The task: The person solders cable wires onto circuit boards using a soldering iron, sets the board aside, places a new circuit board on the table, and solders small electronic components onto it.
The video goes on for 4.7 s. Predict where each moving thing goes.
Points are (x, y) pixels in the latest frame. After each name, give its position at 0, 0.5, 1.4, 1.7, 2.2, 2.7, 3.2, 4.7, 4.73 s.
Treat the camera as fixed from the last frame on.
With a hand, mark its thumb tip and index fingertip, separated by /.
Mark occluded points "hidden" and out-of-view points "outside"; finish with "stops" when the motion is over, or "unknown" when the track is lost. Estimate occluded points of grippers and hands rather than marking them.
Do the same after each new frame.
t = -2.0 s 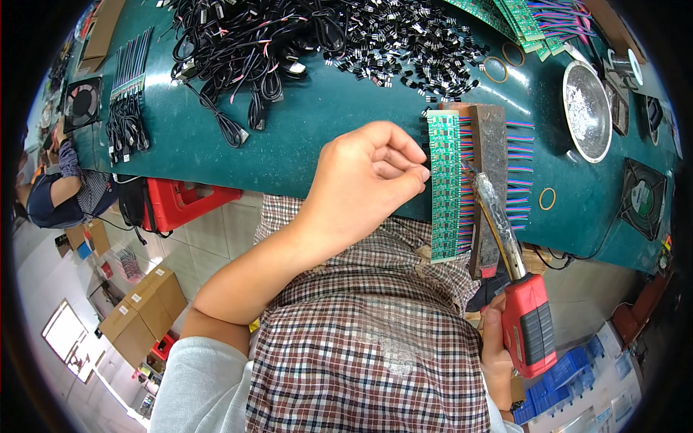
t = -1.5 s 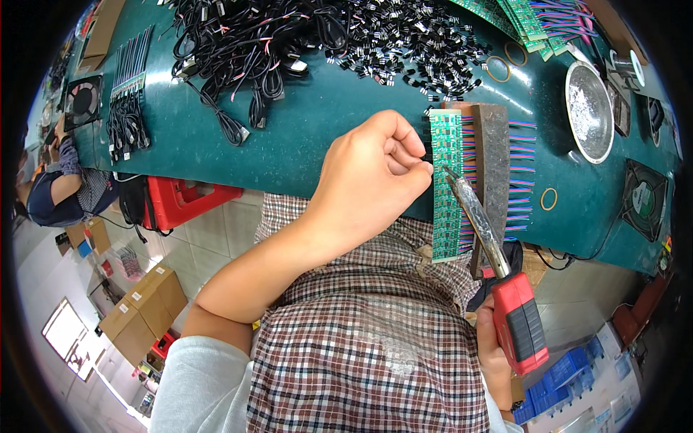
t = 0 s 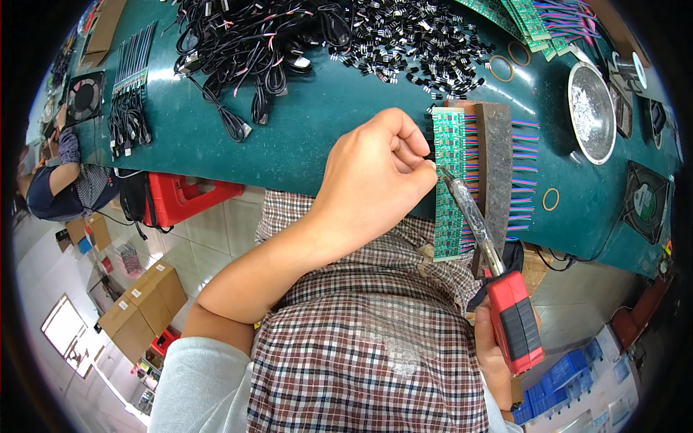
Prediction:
red and black soldering gun: (504, 284) (502, 284) (626, 205) (636, 230) (631, 241) (539, 297) (509, 287) (506, 291) (504, 291)
small black three-pin component: hidden hidden hidden (411, 81) (411, 144) (432, 176) (431, 172) stops
left hand: (427, 166)/(415, 153) (427, 165)/(415, 153) (399, 85)/(404, 76) (401, 83)/(402, 75) (402, 142)/(404, 134) (419, 176)/(412, 166) (425, 176)/(416, 163) stops
right hand: (476, 305)/(489, 298) (477, 306)/(489, 303) (598, 240)/(606, 230) (601, 248)/(609, 238) (591, 260)/(601, 246) (492, 321)/(500, 310) (469, 319)/(483, 304) (482, 307)/(494, 304) (482, 307)/(494, 304)

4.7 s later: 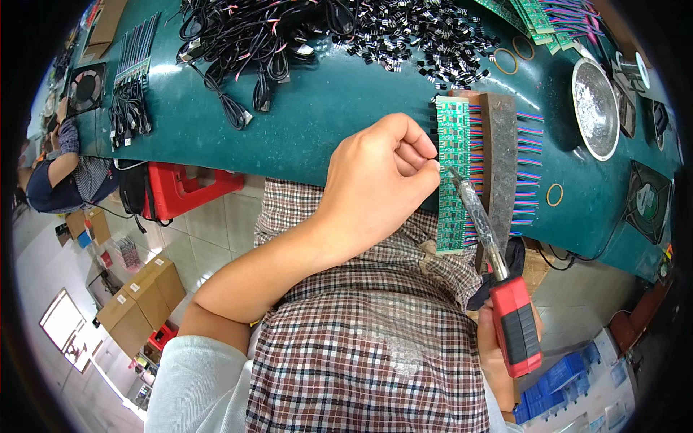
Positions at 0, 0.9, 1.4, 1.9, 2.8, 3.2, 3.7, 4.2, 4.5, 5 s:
red and black soldering gun: (507, 288) (506, 286) (512, 286) (645, 295) (654, 272) (638, 289) (574, 295) (531, 301) (520, 296) (509, 291)
small black three-pin component: hidden hidden hidden hidden (430, 77) (415, 71) (404, 132) (432, 181) (436, 179) (435, 175)
left hand: (431, 165)/(422, 155) (431, 164)/(423, 156) (431, 165)/(423, 156) (427, 167)/(418, 157) (419, 76)/(417, 68) (404, 76)/(397, 69) (398, 137)/(399, 125) (424, 187)/(424, 177) (426, 182)/(423, 176) (429, 177)/(417, 158)
right hand: (484, 304)/(497, 301) (483, 304)/(494, 300) (479, 306)/(491, 301) (597, 280)/(599, 273) (614, 280)/(626, 269) (594, 299)/(608, 286) (527, 315)/(540, 300) (483, 325)/(498, 309) (472, 325)/(482, 316) (466, 321)/(484, 305)

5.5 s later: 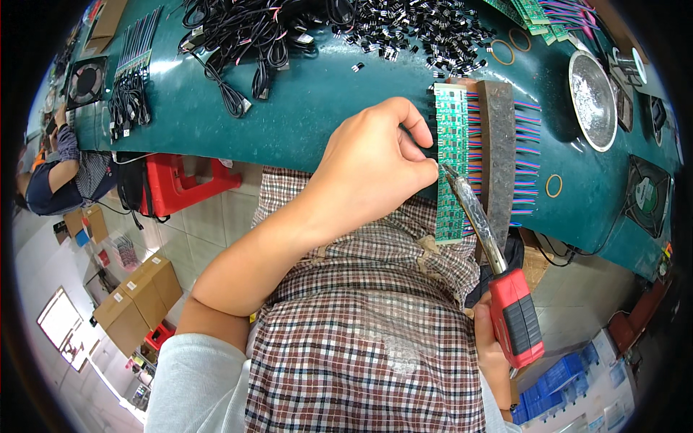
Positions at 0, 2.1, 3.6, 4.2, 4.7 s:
red and black soldering gun: (506, 281) (511, 289) (516, 292) (504, 284) (499, 282)
small black three-pin component: (357, 67) (357, 67) (415, 148) (427, 168) (429, 167)
left hand: (426, 164)/(416, 144) (428, 165)/(417, 149) (410, 150)/(409, 135) (420, 171)/(408, 149) (422, 169)/(412, 147)
right hand: (466, 311)/(484, 303) (479, 303)/(491, 298) (473, 318)/(491, 304) (471, 307)/(484, 294) (471, 301)/(483, 295)

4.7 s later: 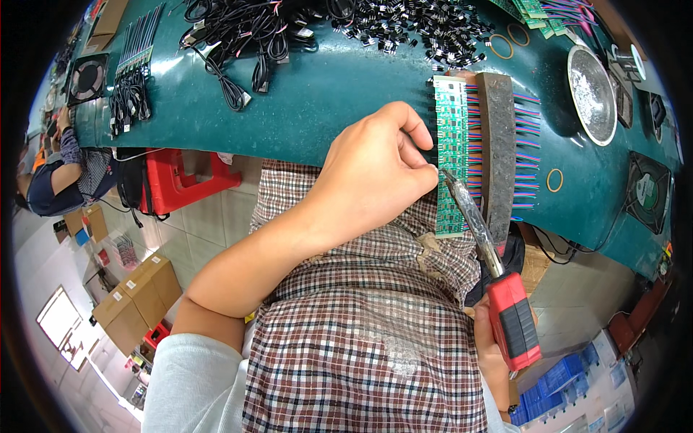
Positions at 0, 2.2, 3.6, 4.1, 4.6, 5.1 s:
red and black soldering gun: (504, 285) (504, 289) (519, 290) (519, 292) (519, 293) (508, 294)
small black three-pin component: hidden hidden (395, 40) (393, 82) (408, 130) (434, 176)
left hand: (426, 169)/(417, 146) (426, 169)/(416, 148) (391, 47)/(387, 42) (386, 86)/(383, 78) (401, 133)/(400, 124) (426, 177)/(414, 156)

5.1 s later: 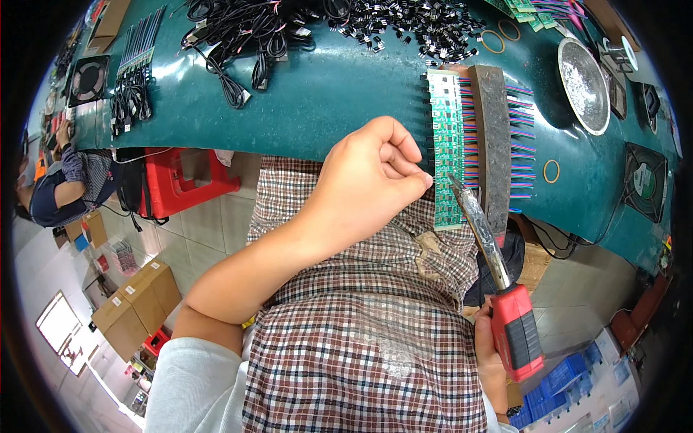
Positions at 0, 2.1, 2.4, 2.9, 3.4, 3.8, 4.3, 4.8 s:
red and black soldering gun: (509, 296) (500, 285) (496, 280) (507, 287) (511, 290) (514, 293) stops
small black three-pin component: hidden hidden hidden hidden (377, 44) (390, 62) (414, 159) (426, 181)
left hand: (424, 179)/(411, 158) (420, 168)/(406, 152) (420, 168)/(406, 151) (420, 170)/(405, 152) (370, 48)/(363, 44) (383, 68)/(372, 65) (406, 159)/(405, 150) (420, 185)/(418, 176)
right hand: (470, 318)/(487, 306) (472, 306)/(486, 298) (470, 302)/(482, 293) (471, 306)/(484, 301) (472, 311)/(485, 305) (472, 313)/(489, 304) (472, 314)/(487, 304) (470, 318)/(481, 310)

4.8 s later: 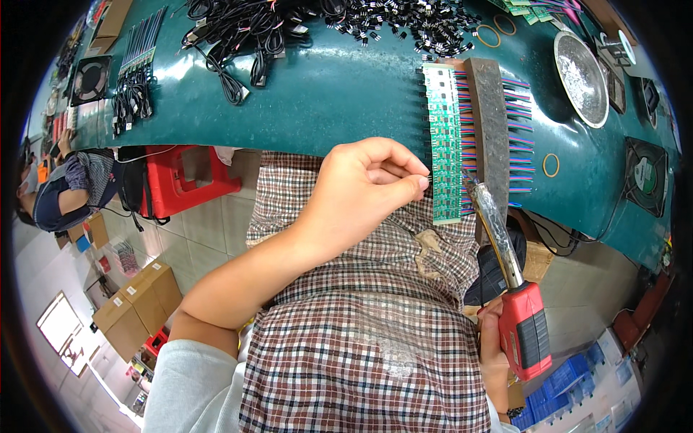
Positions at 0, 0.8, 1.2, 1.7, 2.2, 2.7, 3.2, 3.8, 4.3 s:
red and black soldering gun: (521, 293) (498, 289) (495, 288) (492, 290) (500, 293) (505, 295) (508, 294) (512, 294) (503, 295)
small black three-pin component: hidden hidden hidden hidden hidden hidden (369, 38) (369, 92) (396, 144)
right hand: (473, 319)/(484, 311) (474, 304)/(483, 300) (471, 309)/(481, 305) (467, 313)/(480, 306) (469, 311)/(485, 301) (470, 315)/(489, 304) stops

